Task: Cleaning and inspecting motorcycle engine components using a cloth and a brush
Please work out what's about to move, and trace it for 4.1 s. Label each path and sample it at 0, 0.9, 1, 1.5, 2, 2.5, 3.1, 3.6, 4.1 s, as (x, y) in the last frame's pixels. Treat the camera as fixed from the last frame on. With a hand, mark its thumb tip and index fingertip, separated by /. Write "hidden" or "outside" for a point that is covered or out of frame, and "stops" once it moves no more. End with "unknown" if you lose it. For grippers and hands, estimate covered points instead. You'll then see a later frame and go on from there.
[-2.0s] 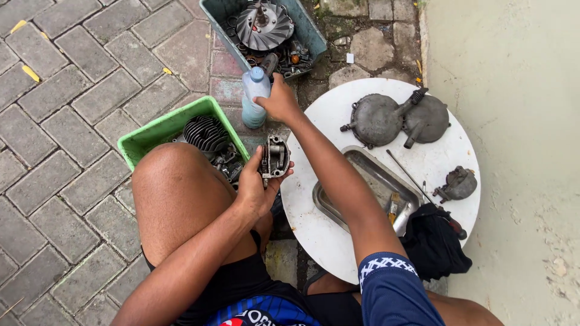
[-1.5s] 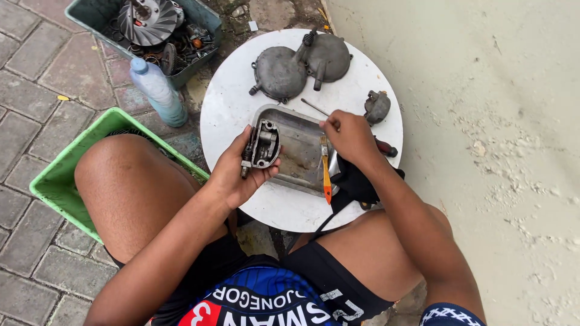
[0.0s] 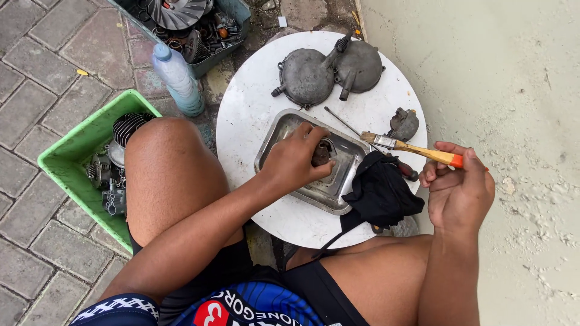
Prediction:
small grey metal engine housing: (321, 152) (310, 148) (309, 151) (308, 154) (311, 155) (299, 151) (307, 151) stops
paintbrush with orange-tipped handle: (424, 152) (323, 182) (332, 182) (341, 191) (338, 193) (346, 195) (347, 187) (353, 190) (351, 192)
left hand: (333, 164)/(327, 134) (298, 128)/(314, 128) (299, 125)/(314, 127) (294, 125)/(306, 131) (299, 130)/(302, 126) (285, 125)/(297, 126) (292, 123)/(305, 130) stops
right hand: (468, 150)/(440, 149) (318, 185)/(322, 187) (329, 179)/(332, 187) (334, 187)/(337, 193) (332, 186)/(334, 194) (341, 198)/(344, 203) (349, 184)/(347, 192) (354, 187)/(352, 199) (349, 194)/(348, 202)

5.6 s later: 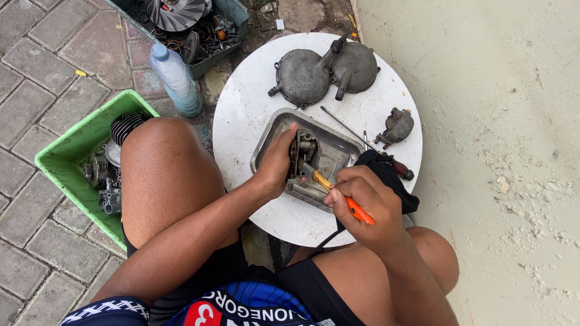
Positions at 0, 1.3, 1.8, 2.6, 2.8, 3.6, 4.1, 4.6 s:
small grey metal engine housing: (303, 154) (300, 142) (295, 145) (311, 161) (307, 163) (319, 166) (325, 166) (326, 169)
paintbrush with orange-tipped handle: (333, 191) (357, 181) (335, 186) (379, 173) (366, 156) (352, 160) (361, 153) (364, 152)
left hand: (294, 123)/(308, 136) (286, 125)/(309, 118) (276, 116)/(302, 123) (309, 139)/(317, 136) (305, 140)/(318, 137) (310, 160)/(312, 140) (313, 169)/(308, 142) (317, 178)/(315, 144)
right hand: (332, 188)/(336, 201) (376, 182)/(370, 189) (345, 201)/(345, 199) (396, 183)/(391, 185) (365, 170)/(357, 157) (339, 161)/(338, 168) (350, 157)/(347, 165) (351, 155)/(352, 159)

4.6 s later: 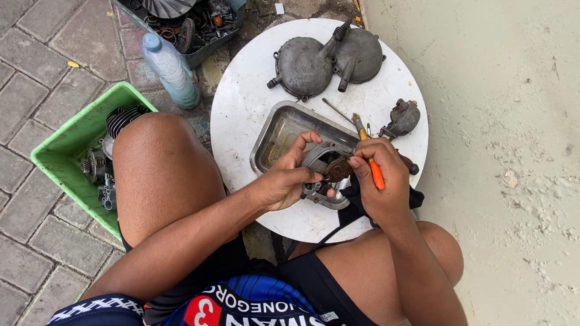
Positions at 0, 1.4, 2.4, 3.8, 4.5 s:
small grey metal engine housing: (328, 168) (310, 157) (312, 155) (310, 146) (306, 147)
paintbrush with orange-tipped handle: (368, 150) (410, 189) (329, 204) (332, 207) (336, 204)
left hand: (319, 177)/(317, 142) (296, 149)/(323, 132) (294, 132)/(318, 131) (302, 136)/(314, 119) (286, 138)/(310, 119)
right hand: (354, 154)/(355, 158) (469, 226)/(423, 190) (343, 230)/(329, 213) (350, 222)/(329, 211) (340, 236)/(334, 211)

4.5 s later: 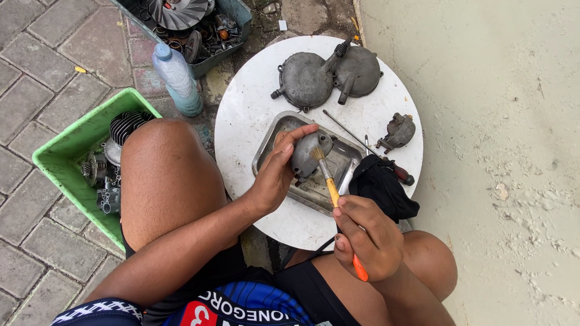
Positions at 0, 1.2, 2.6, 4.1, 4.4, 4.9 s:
small grey metal engine housing: (310, 153) (297, 140) (294, 146) (318, 163) (319, 164) (320, 159)
paintbrush with orange-tipped handle: (339, 206) (383, 196) (349, 192) (362, 216) (342, 213) (333, 204)
left hand: (291, 143)/(314, 127) (287, 125)/(310, 115) (294, 127)/(295, 132) (327, 167)/(332, 147) (323, 164)/(329, 143) (321, 156)/(334, 140)
right hand: (342, 237)/(337, 213) (401, 210)/(390, 195) (344, 197)/(351, 200) (369, 215)/(362, 227) (334, 207)/(339, 219) (323, 203)/(325, 210)

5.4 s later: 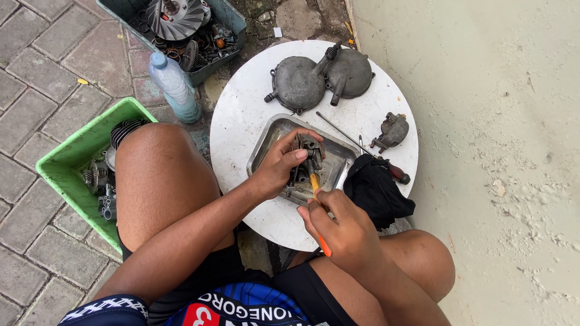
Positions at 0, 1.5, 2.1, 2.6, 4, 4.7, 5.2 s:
small grey metal engine housing: (306, 156) (306, 161) (307, 159) (301, 153) (294, 153) (291, 151) (293, 147)
paintbrush with orange-tipped handle: (318, 199) (325, 194) (335, 198) (325, 202) (327, 204) (326, 197) (330, 198)
left hand: (308, 151)/(321, 140) (305, 146)/(317, 141) (308, 149)/(319, 139) (285, 123)/(312, 128) (286, 127)/(306, 137) (277, 120)/(301, 127) (294, 136)/(296, 122)
right hand: (302, 209)/(313, 204) (323, 185)/(321, 201) (344, 179)/(331, 193) (334, 201)/(323, 209) (330, 206)/(326, 215) (324, 205)/(324, 206) (328, 207)/(329, 208)

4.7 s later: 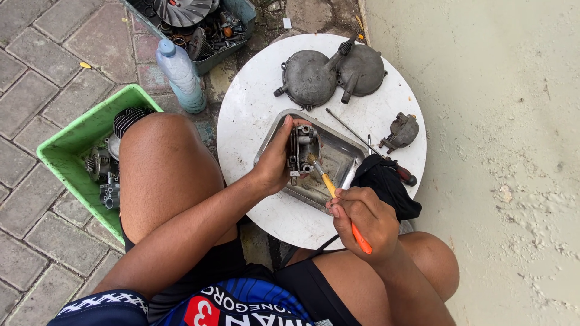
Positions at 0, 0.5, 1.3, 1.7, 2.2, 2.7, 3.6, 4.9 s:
small grey metal engine housing: (302, 149) (305, 146) (314, 151) (314, 155) (311, 143) (323, 156) (324, 159) (308, 147)
paintbrush with orange-tipped handle: (338, 199) (342, 201) (349, 198) (344, 200) (397, 184) (348, 179) (347, 175) (368, 172)
left hand: (289, 118)/(312, 125) (307, 135)/(308, 120) (314, 148)/(317, 120) (315, 158)/(319, 128) (309, 140)/(310, 113) (320, 146)/(331, 118) (319, 141)/(310, 164) (304, 126)/(321, 122)
right hand: (336, 207)/(335, 208) (340, 209)/(340, 211) (347, 205)/(347, 204) (338, 204)/(340, 207) (408, 173)/(381, 180) (325, 172)/(322, 175) (331, 171)/(327, 164) (394, 163)/(368, 149)

